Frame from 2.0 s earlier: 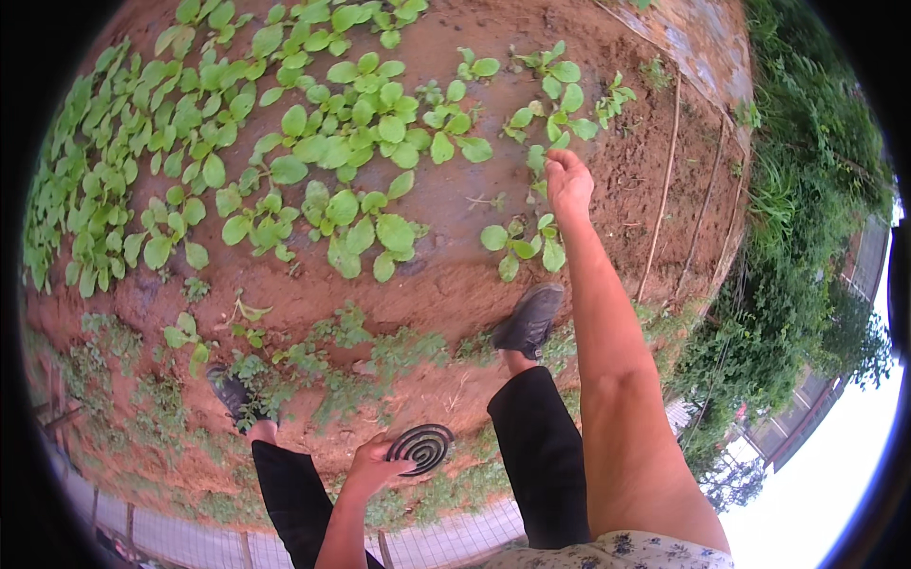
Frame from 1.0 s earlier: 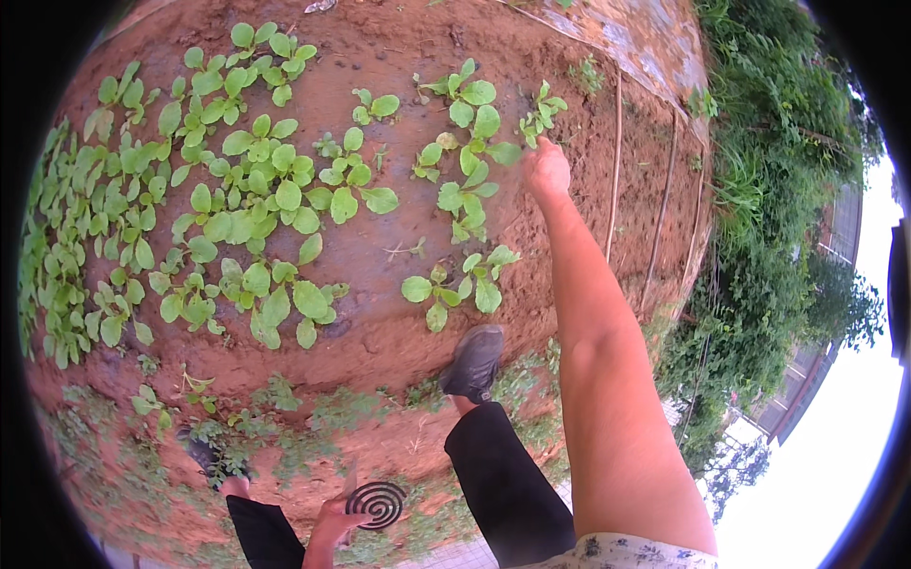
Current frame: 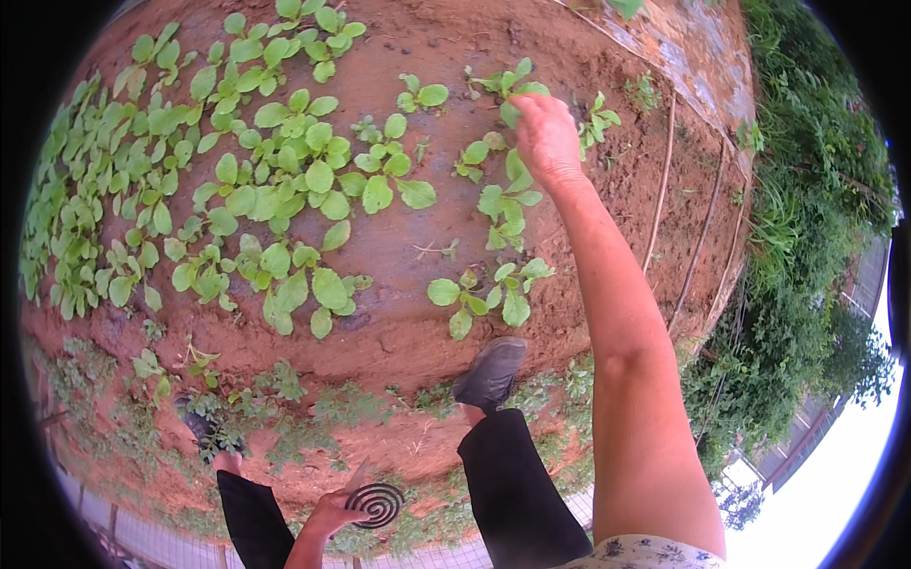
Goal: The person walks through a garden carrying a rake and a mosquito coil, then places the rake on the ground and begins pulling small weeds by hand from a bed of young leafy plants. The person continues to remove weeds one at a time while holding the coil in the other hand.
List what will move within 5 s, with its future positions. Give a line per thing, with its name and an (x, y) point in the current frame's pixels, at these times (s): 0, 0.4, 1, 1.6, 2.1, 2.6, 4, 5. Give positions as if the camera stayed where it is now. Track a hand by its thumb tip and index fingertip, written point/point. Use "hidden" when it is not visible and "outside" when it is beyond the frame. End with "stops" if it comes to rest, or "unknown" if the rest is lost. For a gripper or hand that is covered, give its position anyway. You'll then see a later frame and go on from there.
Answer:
tiny weed sprigs: (471, 80) (471, 80) (470, 78) (426, 143) (423, 137) (425, 141) (426, 249) (178, 381)
right hand: (525, 122)/(518, 102) (481, 88)/(480, 69) (478, 80)/(477, 77) (431, 150)/(432, 138) (429, 141)/(435, 138) (426, 149)/(433, 140) (438, 255)/(444, 247) (192, 390)/(194, 380)

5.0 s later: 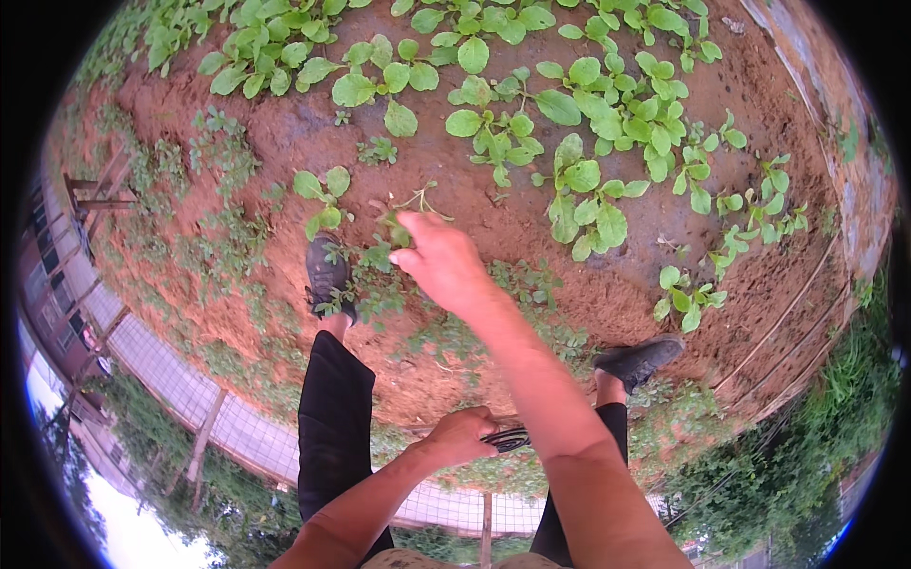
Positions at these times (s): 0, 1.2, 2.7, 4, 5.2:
black spiral mosquito coil: (508, 438) (489, 441) stops
left hand: (494, 452)/(496, 436) (474, 457)/(473, 439) (469, 457)/(469, 439) stops
right hand: (410, 241)/(419, 232) (681, 130)/(683, 128) (543, 161)/(543, 144) (622, 143)/(630, 131) (639, 114)/(653, 109)

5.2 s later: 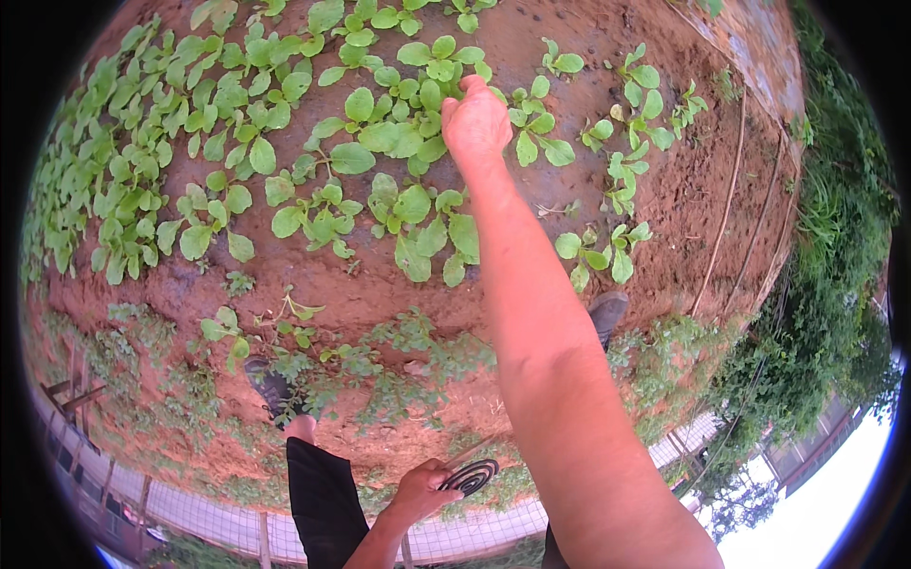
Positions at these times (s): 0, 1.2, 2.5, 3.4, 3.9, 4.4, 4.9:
bunch of broad-leaf seedlings: hidden (555, 71) (465, 114) (459, 137) (489, 180) (415, 160) (422, 154)
right hand: (450, 104)/(465, 89) (531, 88)/(545, 85) (470, 128)/(478, 120) (468, 151)/(473, 148) (497, 177)/(490, 173) (423, 182)/(425, 155) (429, 132)/(440, 120)

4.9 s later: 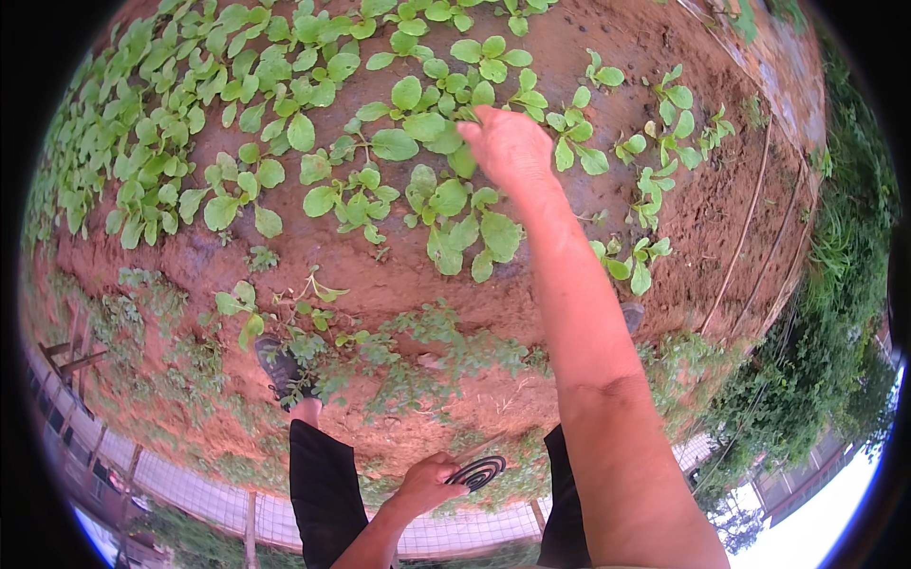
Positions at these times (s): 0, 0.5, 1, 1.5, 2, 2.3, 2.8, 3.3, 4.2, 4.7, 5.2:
black spiral mosquito coil: (475, 474) (476, 475) (476, 476) (472, 471) (470, 464) (442, 441) (345, 405) (285, 397) (289, 397) stops
thin flat brown stick: (467, 454) (467, 456) (468, 456) (465, 451) (456, 443) (412, 439) (327, 426) (289, 424) stops
bunch of broad-leaf seedlings: (461, 148) (489, 132) (473, 133) (466, 132) (498, 120) (476, 130) (493, 130) (495, 118) (490, 125) (532, 136) (501, 144)
left hand: (465, 493)/(463, 475) (465, 496)/(463, 477) (464, 498)/(463, 479) (463, 493)/(459, 475) (461, 488)/(457, 471) (438, 463)/(431, 450) (351, 429)/(344, 420) (292, 422)/(284, 406) stops
right hand: (471, 128)/(481, 117) (494, 120)/(504, 109) (483, 114)/(494, 95) (468, 118)/(475, 107) (499, 94)/(508, 84) (475, 100)/(488, 90) (492, 92)/(508, 82) (488, 98)/(503, 74) (484, 93)/(493, 84) (541, 128)/(534, 116) (491, 135)/(494, 132)

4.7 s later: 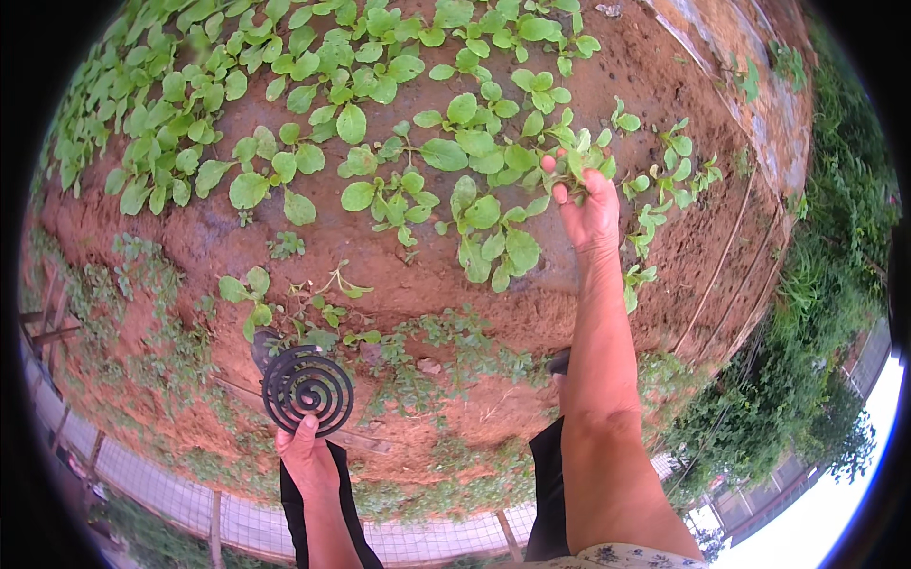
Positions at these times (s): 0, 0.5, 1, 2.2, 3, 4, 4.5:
black spiral mosquito coil: (307, 391) (310, 394) (319, 395) (258, 399) (289, 394) stops
thin flat brown stick: (303, 415) (302, 419) (309, 419) (266, 433) (291, 424) stops
bunch of broad-leaf seedlings: (567, 168) (533, 169) (512, 168) (250, 301) stops
left hand: (311, 420)/(298, 400) (313, 421)/(302, 402) (320, 422)/(309, 403) (265, 422)/(255, 413) (290, 418)/(279, 402) stops
right hand: (579, 163)/(572, 151) (532, 161)/(532, 159) (510, 194)/(519, 186) (291, 283)/(296, 260) (463, 250)/(460, 234) (499, 201)/(503, 197) (483, 191)/(479, 177)

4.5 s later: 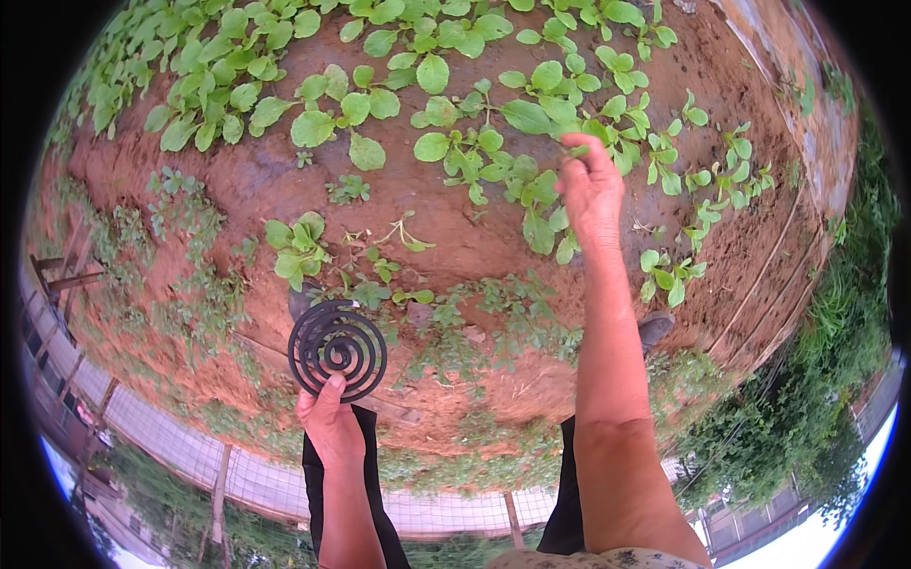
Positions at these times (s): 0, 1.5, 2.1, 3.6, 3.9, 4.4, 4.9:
long-stemmed leafy seedling: (515, 114) (519, 133) (319, 227) stops
right hand: (561, 160)/(558, 146) (526, 142)/(520, 136) (441, 148)/(439, 124) (472, 116)/(469, 97) (474, 109)/(465, 98) (477, 93)/(477, 84) (414, 134)/(414, 132)

